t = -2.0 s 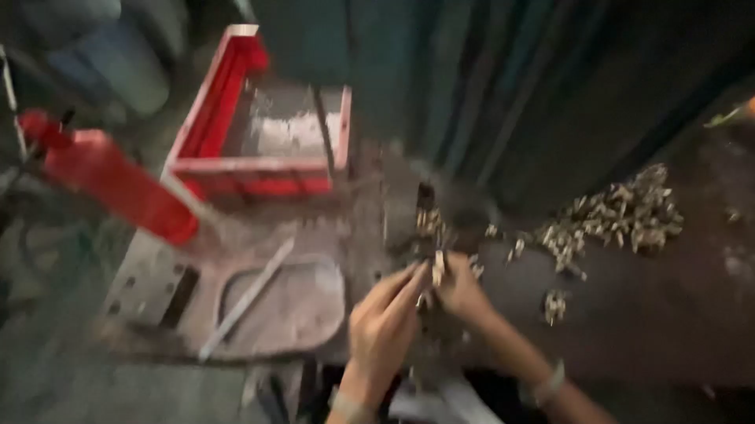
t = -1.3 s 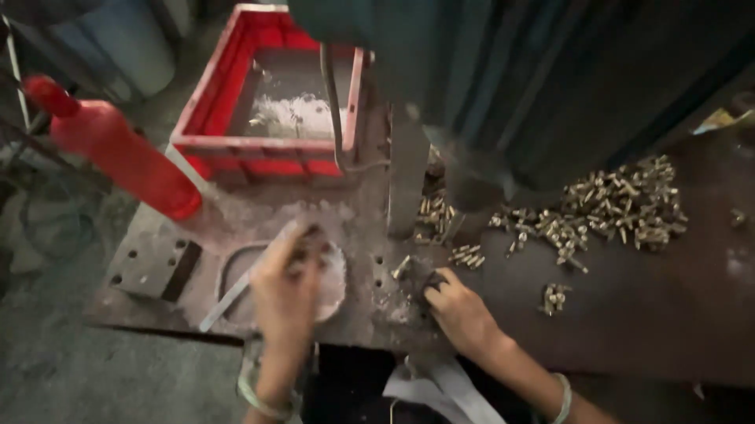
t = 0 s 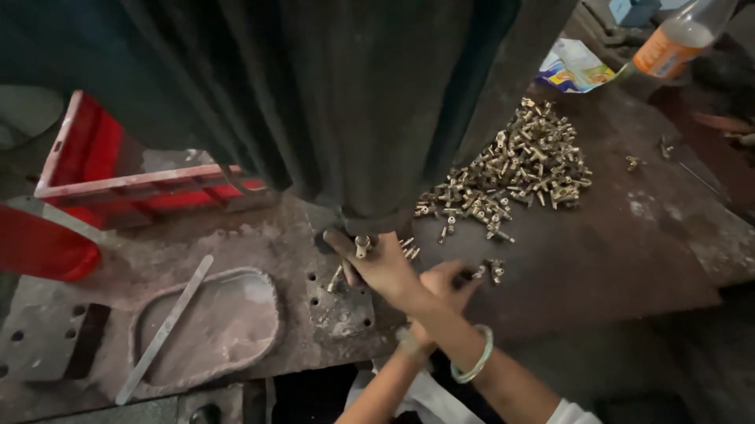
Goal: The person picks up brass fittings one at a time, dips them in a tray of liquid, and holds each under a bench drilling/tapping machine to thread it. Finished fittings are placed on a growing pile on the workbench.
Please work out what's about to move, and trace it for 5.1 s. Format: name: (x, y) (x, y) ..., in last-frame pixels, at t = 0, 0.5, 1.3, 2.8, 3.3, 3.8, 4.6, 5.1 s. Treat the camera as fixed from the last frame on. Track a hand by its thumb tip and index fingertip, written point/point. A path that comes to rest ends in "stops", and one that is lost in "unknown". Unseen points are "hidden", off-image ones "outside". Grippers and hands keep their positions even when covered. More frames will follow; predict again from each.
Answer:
dark rag: (340, 239) (332, 243) (340, 238) (343, 232) (344, 246) (378, 281) (373, 288) (392, 247)
brass valve fitting: (362, 246) (356, 245) (344, 254) (352, 244) (357, 257) (387, 290) hidden hidden
brass valve fitting: (479, 273) (432, 292) (279, 352) (279, 352) (279, 352) (279, 352) (299, 320) (334, 265)
left hand: (477, 284)/(470, 271) (381, 301)/(381, 287) (234, 357)/(237, 342) (332, 302)/(328, 278) (320, 336)/(309, 312) (324, 329)/(327, 297) (341, 319)/(325, 293) (367, 303)/(368, 288)
right hand: (332, 234)/(352, 255) (322, 244)/(329, 257) (334, 229)/(347, 251) (331, 234)/(331, 244) (332, 241)/(334, 258) (379, 287)/(374, 267) (377, 311)/(359, 287) (390, 265)/(391, 243)

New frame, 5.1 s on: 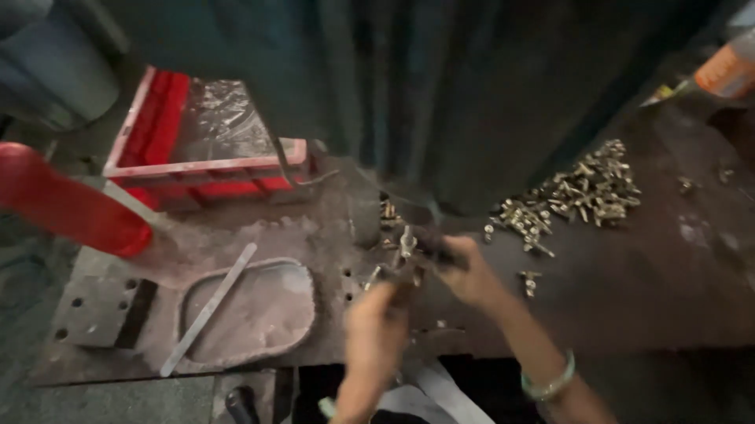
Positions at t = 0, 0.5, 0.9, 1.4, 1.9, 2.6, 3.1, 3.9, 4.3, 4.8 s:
dark rag: (431, 246) (417, 262) (427, 238) (426, 241) (428, 244) (421, 247) (423, 247) (421, 258) (425, 247) (433, 294)
brass valve fitting: (407, 243) (402, 249) (403, 245) (402, 260) (386, 254) (339, 269) (345, 262) (357, 264) (376, 250) (389, 293)
brass valve fitting: hidden hidden (431, 316) (404, 308) (384, 301) stops
small brass pin: hidden hidden hidden hidden (446, 328) (296, 321) (359, 317) hidden hidden hidden
left hand: (404, 297)/(405, 283) (460, 312)/(457, 301) (416, 339)/(413, 310) (382, 317)/(385, 288) (440, 339)/(435, 330) (283, 327)/(290, 315) (355, 335)/(352, 322) (363, 303)/(359, 287) (353, 290)/(337, 256) (364, 298)/(365, 274)
right hand: (428, 263)/(430, 242) (403, 264)/(426, 246) (415, 257)/(400, 245) (416, 262)/(399, 247) (407, 259)/(404, 252) (406, 258)/(398, 248) (410, 257)/(402, 252) (408, 263)/(394, 256) (415, 262)/(404, 256) (420, 299)/(414, 298)

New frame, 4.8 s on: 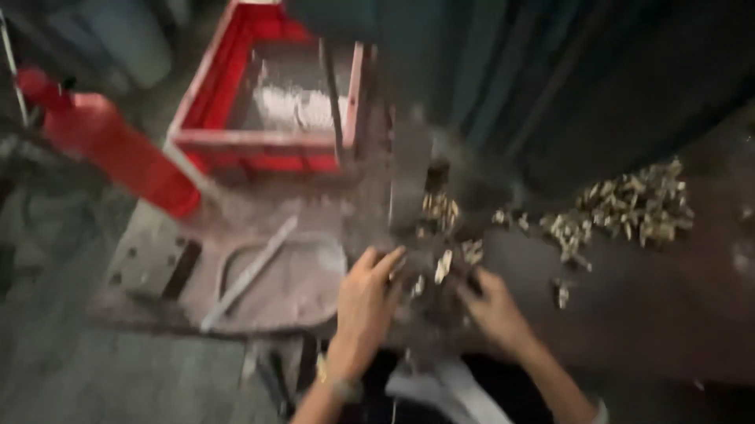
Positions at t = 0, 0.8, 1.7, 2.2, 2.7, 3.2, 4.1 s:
dark rag: (465, 278) (693, 201) (636, 262) (617, 237) (422, 262) (475, 224) (477, 215)
brass valve fitting: (418, 286) (418, 286) (418, 286) (418, 286) (435, 252) (454, 213) (443, 215)
left hand: (398, 272)/(402, 249) (389, 350)/(385, 322) (534, 297)/(511, 253) (502, 353)/(472, 305) (433, 317)/(427, 291) (448, 235)/(440, 210) (466, 301)/(477, 292)
right hand: (452, 281)/(443, 280) (655, 188)/(686, 197) (620, 254)/(620, 248) (618, 224)/(620, 222) (441, 290)/(431, 277) (458, 242)/(453, 231) (457, 233)/(445, 224)

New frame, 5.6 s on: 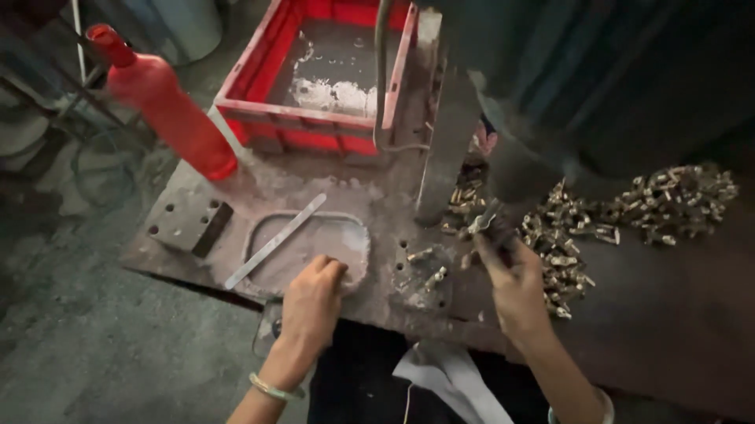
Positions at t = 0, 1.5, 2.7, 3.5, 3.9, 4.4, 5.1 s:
dark rag: (500, 233) (478, 312) (497, 241) (534, 245) (528, 263) (504, 274) (503, 234)
brass valve fitting: hidden hidden hidden hidden hidden (478, 267) (484, 221)
left hand: (335, 281)/(343, 269) (427, 303)/(418, 292) (439, 309)/(433, 284) (426, 282)/(429, 257) (431, 279)/(435, 257) (455, 295)/(453, 271) (432, 249)/(433, 221)
right hand: (480, 241)/(472, 237) (493, 336)/(474, 326) (477, 251)/(474, 240) (523, 247)/(531, 227) (512, 266)/(514, 257) (485, 283)/(488, 265) (483, 246)/(475, 239)

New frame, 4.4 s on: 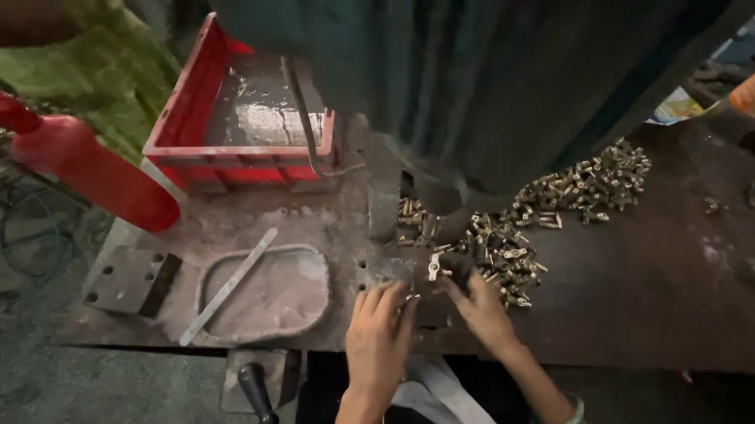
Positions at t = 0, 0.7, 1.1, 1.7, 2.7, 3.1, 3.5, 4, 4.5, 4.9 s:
dark rag: (459, 270) (446, 234) (445, 239) (450, 242) (426, 316) (408, 358) (402, 350) (406, 283) (412, 239) (415, 210)
brass valve fitting: (412, 299) (412, 299) (412, 299) (412, 299) (412, 299) (412, 299) (412, 299) (411, 272) (410, 246) (440, 214)
brass valve fitting: (434, 267) (427, 224) (422, 233) (420, 243) hidden hidden hidden hidden hidden hidden
left hand: (409, 302)/(403, 279) (377, 262)/(373, 235) (381, 288)/(377, 276) (404, 269)/(390, 231) (359, 283)/(367, 270) (354, 287)/(365, 332) (365, 285)/(375, 315) (384, 286)/(383, 260) (417, 276)/(391, 239) (448, 320)/(449, 298)
right hand: (442, 282)/(443, 264) (430, 249)/(422, 242) (427, 249)/(423, 237) (435, 260)/(429, 242) (424, 343)/(423, 323) (429, 351)/(383, 361) (408, 375)/(417, 371) (418, 308)/(415, 289) (408, 259)/(407, 237) (404, 219)/(412, 227)

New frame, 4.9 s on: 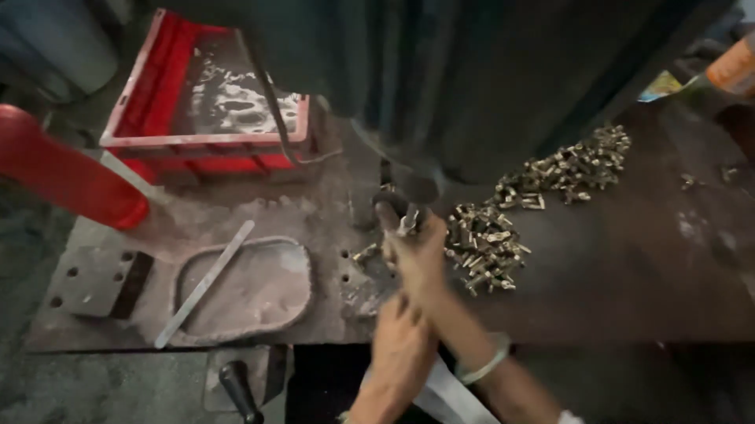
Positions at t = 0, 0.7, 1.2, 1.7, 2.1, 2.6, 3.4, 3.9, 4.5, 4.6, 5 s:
dark rag: (392, 208) (384, 231) (380, 230) (375, 233) (380, 229) (394, 209) (385, 215) stops
brass valve fitting: (408, 223) (413, 231) (412, 227) (408, 232) (413, 234) (398, 231) (385, 232) (392, 233) (400, 233) stops
brass valve fitting: hidden (394, 303) (388, 300) (381, 297) (375, 294) stops
left hand: (431, 318)/(431, 295) (393, 311)/(400, 307) (403, 292)/(406, 268) (409, 277)/(410, 259) (431, 249)/(428, 243) (304, 327)/(303, 309) (338, 329)/(337, 319) (367, 323)/(360, 312) (368, 282)/(368, 259) (371, 285)/(367, 259) (355, 295)/(344, 269)
right hand: (381, 219)/(390, 226) (385, 251)/(384, 242) (382, 250)/(380, 239) (374, 249)/(373, 243) (373, 244)/(376, 246) (378, 214)/(382, 221) (374, 219)/(377, 222) (376, 219)/(377, 225) (378, 220)/(379, 222) (377, 221)/(378, 220) (375, 228)/(375, 224)

